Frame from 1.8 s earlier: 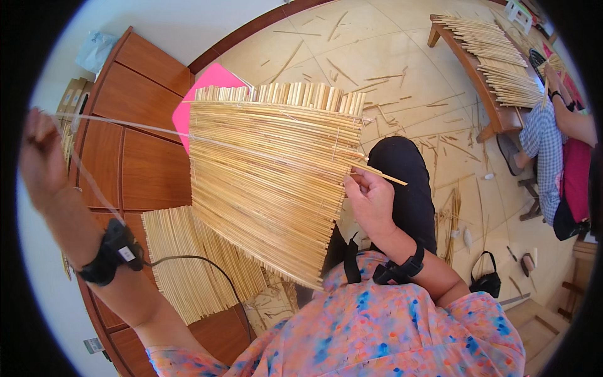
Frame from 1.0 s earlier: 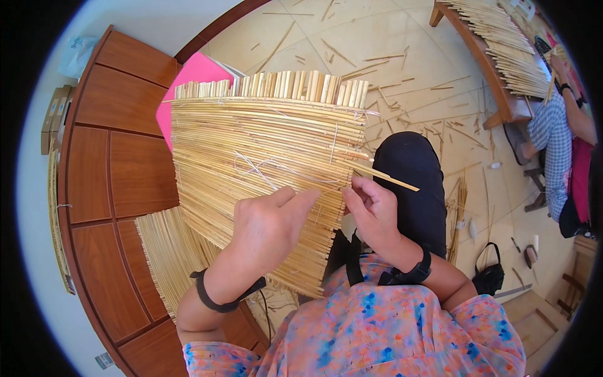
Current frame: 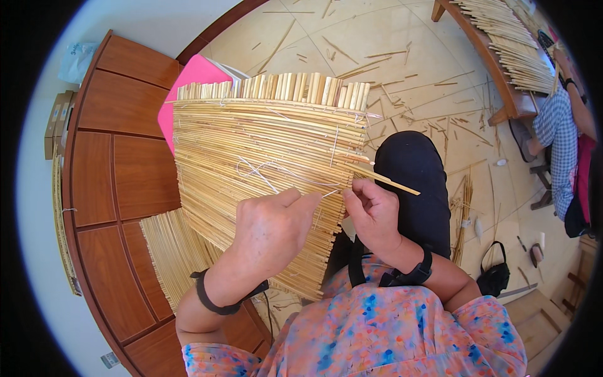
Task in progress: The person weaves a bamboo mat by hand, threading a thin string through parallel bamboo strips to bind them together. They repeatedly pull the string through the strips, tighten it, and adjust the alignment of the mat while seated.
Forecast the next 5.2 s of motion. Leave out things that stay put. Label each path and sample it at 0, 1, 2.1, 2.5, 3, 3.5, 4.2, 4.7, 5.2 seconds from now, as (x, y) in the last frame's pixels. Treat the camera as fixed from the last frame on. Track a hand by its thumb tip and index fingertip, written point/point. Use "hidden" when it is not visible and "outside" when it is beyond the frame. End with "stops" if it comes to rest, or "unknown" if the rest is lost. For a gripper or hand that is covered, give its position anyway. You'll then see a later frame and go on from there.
bamboo strip mat: (269, 167) (267, 163) (261, 175) (291, 194) (371, 162) (310, 157) (293, 149) (290, 147) (300, 160)
white string with needle: (268, 173) (261, 176) (308, 267) (338, 270) (367, 189) (290, 202) (285, 201) (297, 196) (309, 191)
left hand: (303, 209)/(315, 197) (319, 213)/(313, 216) (297, 250)/(306, 242) (307, 278)/(324, 268) (338, 199)/(357, 189) (267, 205)/(277, 194) (273, 201)/(278, 193) (289, 197)/(288, 191) (299, 195)/(299, 190)
right hand: (343, 192)/(345, 194) (338, 203)/(347, 182) (350, 234)/(359, 217) (367, 271)/(378, 260) (389, 210)/(403, 189) (323, 234)/(330, 198) (318, 233)/(318, 199) (322, 230)/(325, 195) (322, 217)/(328, 183)

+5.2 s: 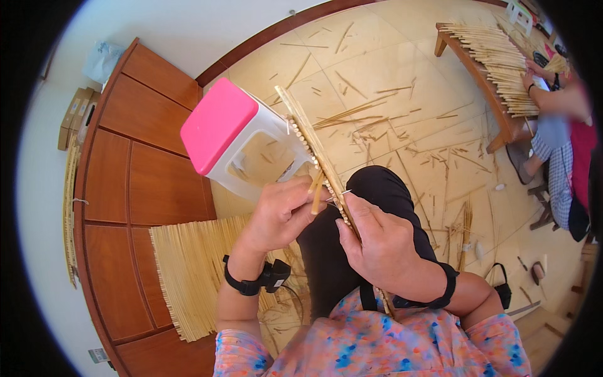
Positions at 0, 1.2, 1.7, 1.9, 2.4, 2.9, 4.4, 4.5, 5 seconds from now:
left hand: (322, 206)/(323, 200) (318, 215)/(315, 209) (315, 220)/(312, 217) (316, 219)/(313, 217) (317, 220)/(313, 217) (324, 221)/(323, 213) (294, 210)/(293, 206) (291, 213)/(289, 209) (283, 217)/(288, 209)
right hand: (341, 225)/(349, 194) (368, 199)/(371, 192) (370, 198)/(371, 190) (369, 199)/(371, 190) (369, 200)/(371, 191) (361, 204)/(361, 193) (337, 236)/(330, 208) stops

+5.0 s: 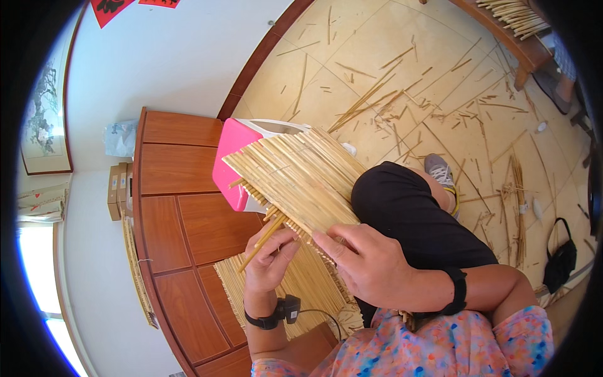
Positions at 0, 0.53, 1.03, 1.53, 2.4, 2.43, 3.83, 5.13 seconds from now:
bamboo strip mat: (309, 188) (306, 192) (306, 191) (305, 191) (304, 190) (304, 190) (307, 191) (211, 237)
left hand: (295, 242)/(296, 235) (298, 235)/(296, 231) (299, 235)/(298, 231) (301, 233)/(298, 226) (303, 232)/(300, 227) (303, 232)/(300, 227) (300, 228)/(299, 222) (161, 282)/(156, 271)
right hand: (340, 258)/(317, 234) (343, 253)/(313, 233) (340, 253)/(315, 233) (342, 248)/(316, 231) (344, 249)/(316, 232) (344, 250)/(316, 232) (345, 249)/(315, 230) (324, 303)/(295, 298)

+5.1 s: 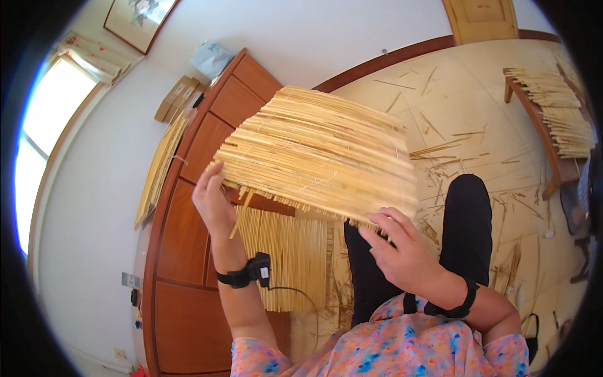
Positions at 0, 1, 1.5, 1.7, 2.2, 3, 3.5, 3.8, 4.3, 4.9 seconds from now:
bamboo strip mat: (322, 156) (340, 178) (347, 173) (352, 170) (355, 164) (358, 164) (366, 169) (364, 169) (360, 171) (364, 167)
white string with needle: hidden hidden hidden hidden hidden (364, 215) (336, 176) (335, 186) (334, 200) (345, 210)
left hand: (220, 173)/(222, 161) (312, 249)/(306, 234) (316, 260)/(304, 243) (313, 242)/(306, 220) (349, 225)/(349, 220) (355, 230)/(358, 224) (314, 119)/(320, 128) unknown
right hand: (379, 249)/(365, 230) (376, 202)/(375, 208) (375, 195)/(376, 203) (379, 194)/(380, 201) (372, 202)/(373, 208) (367, 212)/(370, 212) (372, 212)/(375, 211) (376, 211)/(378, 209) (371, 215)/(372, 210) (373, 217)/(375, 213)

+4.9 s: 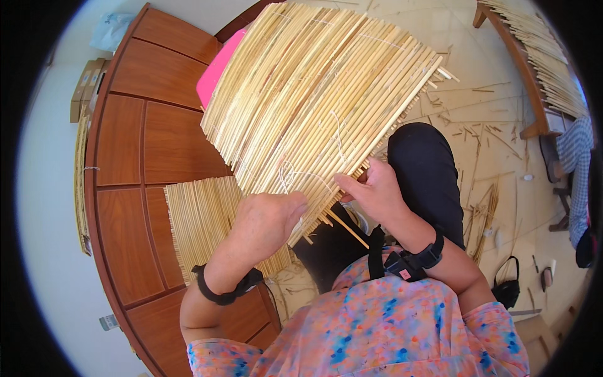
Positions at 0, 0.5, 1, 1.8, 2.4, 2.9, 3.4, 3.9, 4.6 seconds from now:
bamboo strip mat: (311, 104) (312, 104) (314, 103) (458, 85) (442, 146) (407, 127) (395, 188) (354, 172) (339, 160)
white string with needle: (294, 175) (296, 175) (296, 175) (405, 196) (438, 258) (449, 200) (388, 214) (316, 221) (323, 229)
left hand: (304, 208)/(299, 208) (302, 206)/(312, 195) (300, 204)/(309, 197) (375, 242)/(393, 234) (400, 264)/(424, 256) (406, 217)/(422, 204) (361, 221)/(376, 212) (297, 226)/(310, 219) (297, 243)/(318, 224)
right hand: (336, 176)/(337, 168) (335, 179)/(336, 169) (335, 179)/(335, 168) (453, 203)/(449, 177) (475, 216)/(470, 196) (475, 149)/(467, 140) (402, 175)/(417, 179) (370, 204)/(359, 192) (372, 241)/(340, 228)

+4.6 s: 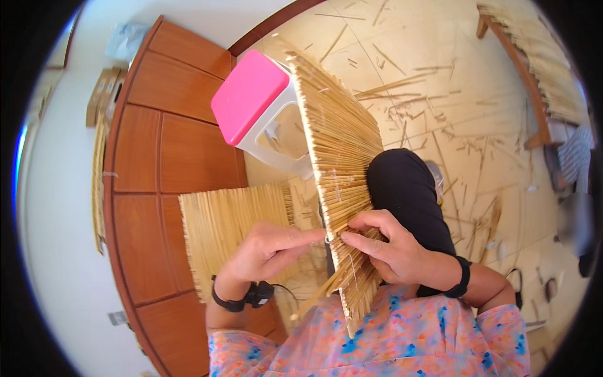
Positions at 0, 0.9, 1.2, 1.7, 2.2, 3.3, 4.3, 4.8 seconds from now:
bamboo strip mat: (341, 179) (386, 179) (381, 182) (413, 171) (418, 169) (411, 172) (348, 176) (346, 178)
white string with needle: (326, 238) (340, 239) (348, 244) (353, 247) (347, 250) (355, 250) (321, 240) (319, 239)
left hand: (304, 249)/(322, 233) (314, 251)/(331, 242) (322, 251)/(342, 244) (322, 255)/(350, 247) (320, 257)/(348, 247) (326, 254)/(350, 245) (306, 245)/(312, 241) (308, 241)/(312, 240)
right hand: (369, 250)/(340, 237) (399, 247)/(391, 223) (403, 236)/(396, 220) (426, 226)/(423, 209) (424, 237)/(425, 215) (408, 244)/(413, 212) (370, 259)/(334, 243) (368, 263)/(334, 242)

